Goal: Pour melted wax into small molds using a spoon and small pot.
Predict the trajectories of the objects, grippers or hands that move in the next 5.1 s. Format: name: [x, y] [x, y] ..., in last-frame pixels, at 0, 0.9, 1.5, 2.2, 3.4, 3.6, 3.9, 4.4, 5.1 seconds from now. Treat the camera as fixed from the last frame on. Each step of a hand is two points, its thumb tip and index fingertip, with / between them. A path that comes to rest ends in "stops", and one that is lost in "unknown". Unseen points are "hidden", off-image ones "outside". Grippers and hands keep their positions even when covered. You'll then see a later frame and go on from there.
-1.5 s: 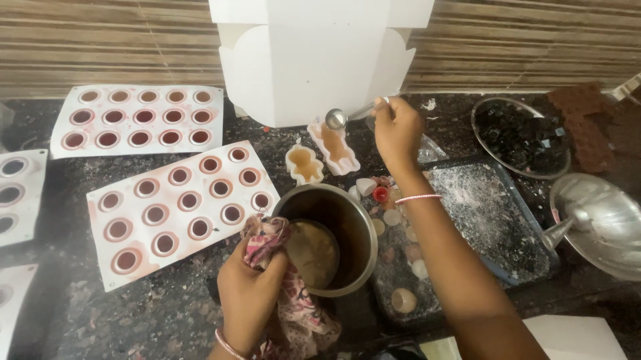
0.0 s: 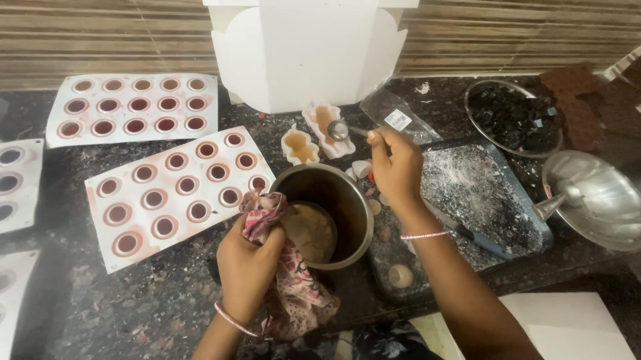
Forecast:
steel pot with dark stained interior: [319, 216] [319, 216] [322, 219] [322, 220] [331, 223] [333, 224] [334, 223] [321, 210] [324, 207]
long-handled steel measuring spoon: [359, 132] [353, 152] [382, 151] [363, 208] [359, 222] [358, 225] [356, 225] [361, 202] [366, 93]
pink patterned cloth: [286, 260] [287, 261] [289, 265] [287, 262] [302, 253] [304, 253] [302, 253] [294, 262] [294, 262]
left hand: [278, 227]/[270, 209] [276, 227]/[268, 208] [277, 230]/[268, 217] [277, 232]/[268, 221] [307, 242]/[294, 222] [310, 243]/[296, 222] [305, 242]/[289, 229] [280, 230]/[272, 214] [282, 231]/[277, 214]
right hand: [372, 133]/[372, 135] [367, 175]/[366, 169] [437, 167]/[427, 166] [402, 215]/[399, 208] [374, 208]/[380, 214] [376, 216]/[381, 220] [390, 214]/[388, 217] [423, 184]/[414, 188] [406, 71]/[399, 79]

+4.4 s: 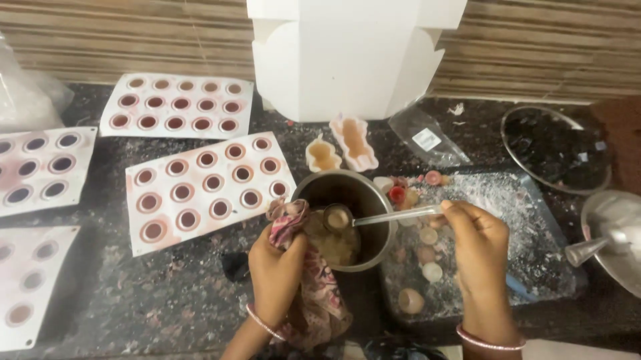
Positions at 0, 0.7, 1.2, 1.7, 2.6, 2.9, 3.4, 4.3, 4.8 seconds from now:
long-handled steel measuring spoon: [383, 217] [398, 108] [389, 110] [391, 126] [387, 141] [389, 140] [397, 138] [413, 145] [375, 204]
left hand: [300, 235]/[294, 219] [302, 236]/[298, 219] [302, 236]/[297, 217] [301, 237]/[301, 221] [303, 236]/[300, 224] [303, 236]/[302, 227] [303, 235]/[301, 223] [302, 239]/[298, 234] [302, 237]/[301, 226]
right hand: [449, 206]/[438, 209] [442, 90]/[434, 97] [417, 93]/[413, 102] [415, 109]/[416, 119] [403, 137]/[408, 145] [406, 136]/[412, 146] [413, 137]/[416, 144] [480, 141]/[470, 145] [416, 216]/[408, 216]

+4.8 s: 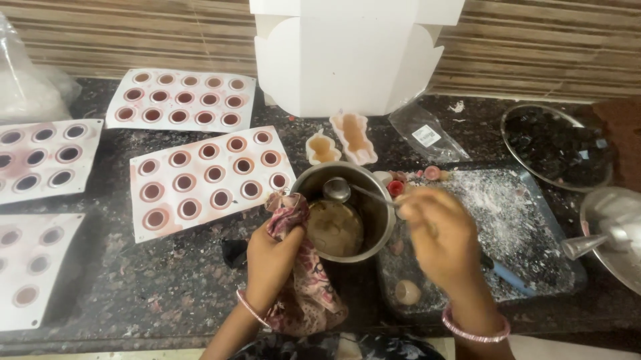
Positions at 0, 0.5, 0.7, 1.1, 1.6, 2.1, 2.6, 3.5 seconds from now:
long-handled steel measuring spoon: [369, 195] [410, 133] [394, 116] [379, 116] [375, 115] [376, 123] [384, 121] [417, 150]
right hand: [408, 207]/[401, 207] [464, 144]/[454, 148] [411, 118]/[409, 123] [392, 117]/[393, 121] [388, 115]/[389, 122] [393, 111]/[396, 123] [418, 104]/[409, 117] [493, 129]/[480, 134]

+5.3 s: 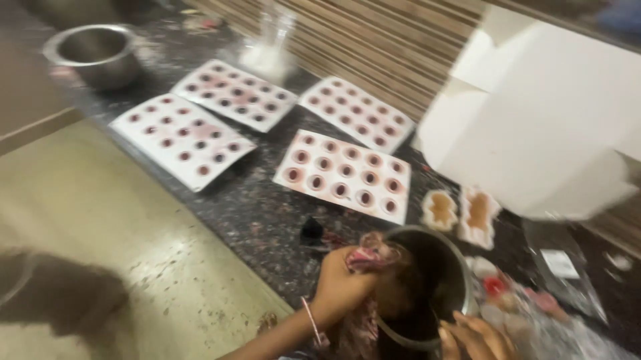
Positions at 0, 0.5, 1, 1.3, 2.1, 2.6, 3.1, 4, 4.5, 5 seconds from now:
steel pot with dark stained interior: [419, 287] [384, 247] [279, 220] [167, 216] [5, 173] [2, 114] outside outside outside outside
long-handled steel measuring spoon: [437, 312] [407, 281] [387, 260] [255, 246] [28, 173] [50, 123] [39, 101] [24, 77] [71, 56] [100, 64]
pink patterned cloth: [369, 275] [331, 251] [224, 225] [112, 229] outside outside outside outside outside outside
left hand: [379, 271]/[379, 261] [343, 251]/[341, 234] [233, 222]/[240, 206] [124, 217]/[131, 202] outside outside outside outside outside outside
right hand: [445, 328]/[450, 326] [446, 270]/[436, 286] [420, 245]/[414, 245] [271, 256]/[270, 253] [43, 182]/[45, 175] [65, 131]/[63, 125] [45, 103]/[50, 102] [46, 63]/[50, 72] [91, 38]/[91, 44] [120, 49]/[119, 56]

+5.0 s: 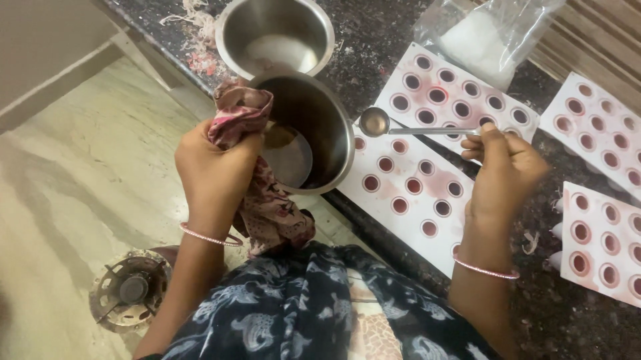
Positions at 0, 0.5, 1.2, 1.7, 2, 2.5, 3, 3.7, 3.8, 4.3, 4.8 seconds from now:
steel pot with dark stained interior: [295, 132] [296, 132] [297, 131] [300, 133] [298, 132] [283, 135] [286, 141] [287, 142] [286, 140] [287, 144] [318, 155]
long-handled steel measuring spoon: [423, 131] [417, 136] [408, 130] [404, 131] [419, 133] [521, 161] [497, 175] [483, 182] [478, 184] [454, 199] [495, 201]
pink patterned cloth: [259, 170] [258, 170] [258, 170] [260, 170] [256, 170] [241, 179] [242, 181] [242, 178] [241, 177] [241, 180] [273, 183]
left hand: [257, 126]/[247, 130] [253, 133]/[246, 134] [255, 134]/[252, 134] [257, 138]/[251, 137] [255, 139]/[251, 138] [241, 141]/[233, 137] [241, 144]/[236, 136] [241, 145]/[237, 131] [241, 146]/[236, 132] [243, 149]/[238, 137] [279, 163]/[270, 142]
right hand: [490, 126]/[478, 134] [466, 128]/[456, 137] [444, 124]/[442, 132] [433, 127]/[437, 146] [466, 126]/[457, 140] [593, 175]/[576, 180] [547, 186]/[534, 191] [507, 202]/[504, 210] [496, 209]/[494, 216] [442, 242]/[449, 234] [580, 264]/[562, 259]

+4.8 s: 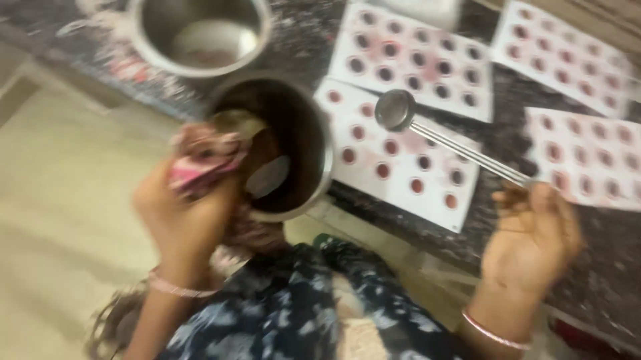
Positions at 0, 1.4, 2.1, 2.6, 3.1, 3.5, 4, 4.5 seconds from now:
steel pot with dark stained interior: [268, 148] [273, 142] [269, 147] [255, 146] [253, 143] [256, 148] stops
long-handled steel measuring spoon: [456, 148] [404, 128] [502, 156] [507, 175] [509, 188] [509, 192] [512, 190] [494, 154]
pink patterned cloth: [228, 190] [267, 188] [250, 203] [231, 204] [230, 199] [233, 203] stops
left hand: [229, 167]/[212, 146] [261, 156]/[240, 150] [243, 165]/[218, 147] [224, 169]/[202, 146] [223, 171]/[210, 136] [226, 171]/[211, 141] [227, 178]/[218, 147] [225, 173]/[208, 156]
right hand: [543, 189]/[527, 188] [476, 110]/[463, 118] [574, 157]/[557, 165] [577, 178]/[560, 181] [576, 191]/[564, 193] [571, 194]/[561, 197] [572, 192]/[560, 197] [559, 154]/[546, 158]

